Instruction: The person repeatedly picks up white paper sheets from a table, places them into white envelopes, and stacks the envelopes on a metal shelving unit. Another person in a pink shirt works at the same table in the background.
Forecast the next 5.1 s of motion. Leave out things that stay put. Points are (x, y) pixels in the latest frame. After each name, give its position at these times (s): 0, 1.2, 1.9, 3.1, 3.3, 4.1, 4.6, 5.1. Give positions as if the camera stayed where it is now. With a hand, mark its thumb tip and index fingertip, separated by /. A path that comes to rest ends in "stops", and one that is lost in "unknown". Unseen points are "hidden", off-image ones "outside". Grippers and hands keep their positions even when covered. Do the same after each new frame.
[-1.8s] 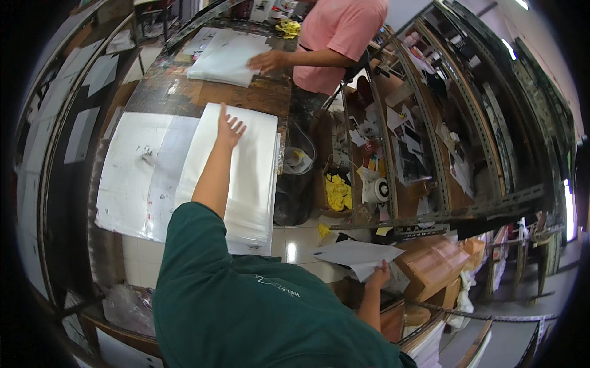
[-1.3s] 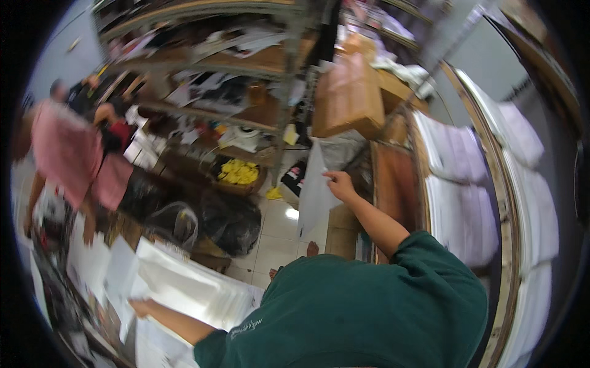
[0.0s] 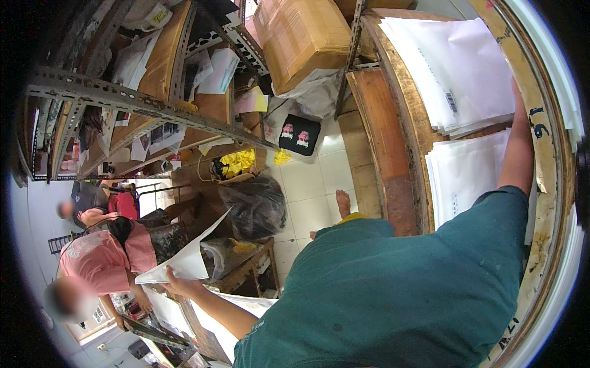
white printed envelope: (184, 259) (242, 290) (256, 266) (254, 296) (303, 282) (479, 197) (480, 221) (480, 221)
white printed envelope: hidden (172, 323) (172, 323) (191, 315) (191, 316) (197, 308) (193, 334) (246, 345)
left hand: (169, 268)/(156, 270) (247, 261)/(247, 248) (227, 317)/(222, 313) (194, 328)/(201, 333) (193, 333)/(198, 340) (179, 340)/(175, 338) (188, 356)/(172, 348) outside/(243, 362)
right hand: (506, 75)/(507, 61) (269, 228)/(262, 231) (275, 214)/(258, 215) (316, 253)/(288, 243) (420, 211)/(395, 186) (528, 194)/(536, 181) (493, 193)/(504, 178) (477, 237)/(496, 223)

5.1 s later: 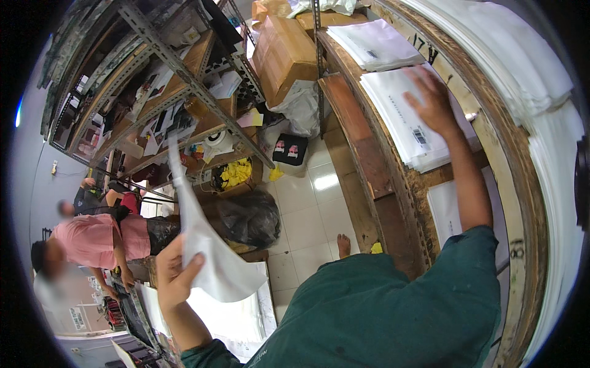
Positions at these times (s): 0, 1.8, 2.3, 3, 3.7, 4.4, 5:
white printed envelope: (210, 248) (288, 345) (425, 278) (473, 238) (476, 260) stops
white printed envelope: hidden (173, 318) (193, 330) (199, 364) outside outside outside
left hand: (202, 257)/(197, 233) (199, 322)/(192, 323) (192, 347)/(191, 350) outside outside outside outside
right hand: (408, 95)/(408, 72) (373, 279)/(356, 266) (511, 210)/(507, 188) (519, 202)/(521, 188) (489, 202)/(495, 186) (379, 325)/(376, 309) outside

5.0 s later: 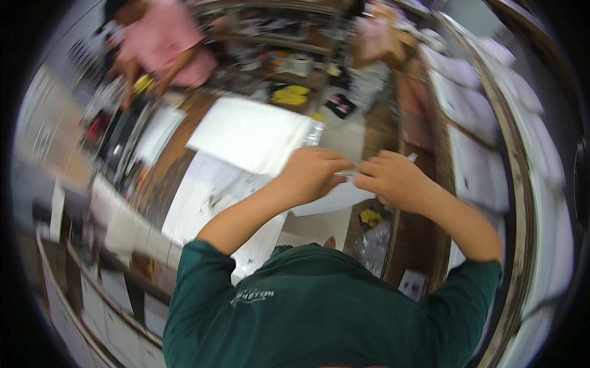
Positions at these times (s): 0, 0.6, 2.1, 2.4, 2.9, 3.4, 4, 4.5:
white printed envelope: (336, 195) (392, 193) (358, 202) (356, 206) (365, 226) (356, 233) (463, 243) (459, 245)
white printed envelope: hidden hidden (127, 143) (127, 143) (169, 141) (184, 155) (269, 208) (343, 253)
left hand: (342, 180)/(347, 167) (301, 227)/(295, 216) (225, 227)/(218, 217) (185, 189)/(191, 187) (161, 167)/(176, 168) (176, 168)/(181, 164) (227, 217)/(232, 205) (275, 252)/(279, 237)
right hand: (378, 186)/(367, 182) (419, 181)/(412, 172) (387, 190)/(387, 181) (387, 206)/(388, 193) (399, 234)/(400, 219) (386, 239)/(382, 222) (501, 269)/(503, 262) (488, 262)/(491, 257)

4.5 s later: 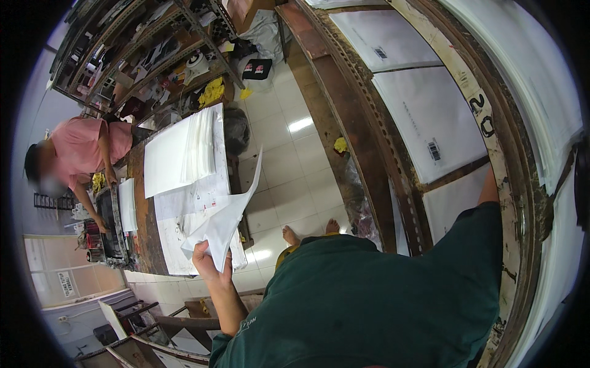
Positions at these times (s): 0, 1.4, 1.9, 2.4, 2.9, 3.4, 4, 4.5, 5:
white printed envelope: (430, 120) (442, 120) stops
white printed envelope: (224, 219) (247, 226) (272, 203) (317, 239) (459, 225) (459, 213) (473, 234) stops
white printed envelope: hidden (102, 248) (102, 248) (131, 234) (176, 238) (199, 240) (237, 230) (245, 254) (320, 220)
left hand: (203, 244)/(205, 230) (268, 214)/(285, 207) (162, 233)/(150, 232) (157, 236)/(156, 235) (169, 226)/(167, 223) (172, 236)/(169, 231) (222, 218)/(213, 200) (271, 224)/(260, 212) (208, 247)/(199, 240)
right hand: (477, 120)/(477, 113) (307, 176)/(303, 170) (332, 191)/(327, 177) (391, 240)/(383, 220) (524, 228)/(526, 217) (505, 222)/(508, 216) (469, 149)/(470, 130) (262, 202)/(275, 199) (353, 206)/(351, 196)

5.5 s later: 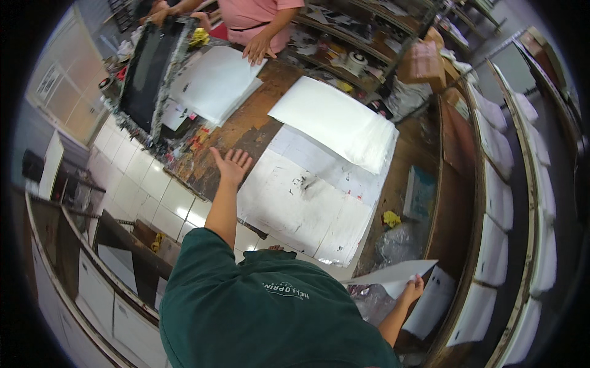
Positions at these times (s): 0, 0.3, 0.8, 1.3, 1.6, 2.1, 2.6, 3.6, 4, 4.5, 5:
white printed envelope: (392, 276) (389, 283) outside outside outside outside hidden hidden hidden hidden hidden
white printed envelope: (216, 81) (248, 115) (291, 122) (333, 146) (351, 155) (377, 185) (415, 253) (359, 296) (361, 309) (348, 310) (345, 317)
left hand: (214, 148)/(235, 150) (244, 131)/(250, 132) (317, 130)/(310, 129) (355, 157)/(355, 154) (363, 167)/(368, 165) (376, 199)/(379, 193) (413, 255)/(419, 254) (271, 181)/(271, 189) (270, 179)/(270, 188) (235, 145)/(255, 160) (206, 131)/(240, 135)
right hand: (410, 283)/(414, 277) (404, 308)/(411, 297) outside unknown

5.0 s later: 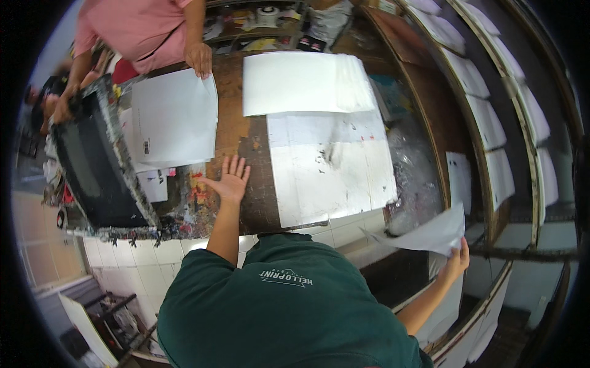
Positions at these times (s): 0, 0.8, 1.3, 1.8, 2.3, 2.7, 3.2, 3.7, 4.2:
white printed envelope: (426, 236) (480, 324) (445, 346) (451, 336) (450, 342) (451, 352) (451, 352) hidden hidden
white printed envelope: (173, 118) (268, 160) (361, 191) (381, 253) (409, 289) (462, 283) (423, 311) (383, 279) (404, 289)
left hand: (199, 178)/(229, 156) (279, 135)/(279, 138) (320, 162)/(326, 156) (328, 206)/(337, 201) (350, 237)/(362, 230) (439, 232)/(448, 231) (397, 273)/(399, 274) (284, 202)/(285, 207) (266, 192)/(268, 196)
right hand: (454, 250)/(461, 239) outside outside outside outside (497, 329)/(503, 323) (433, 288)/(439, 282) (405, 305)/(416, 298) (416, 289)/(427, 281)

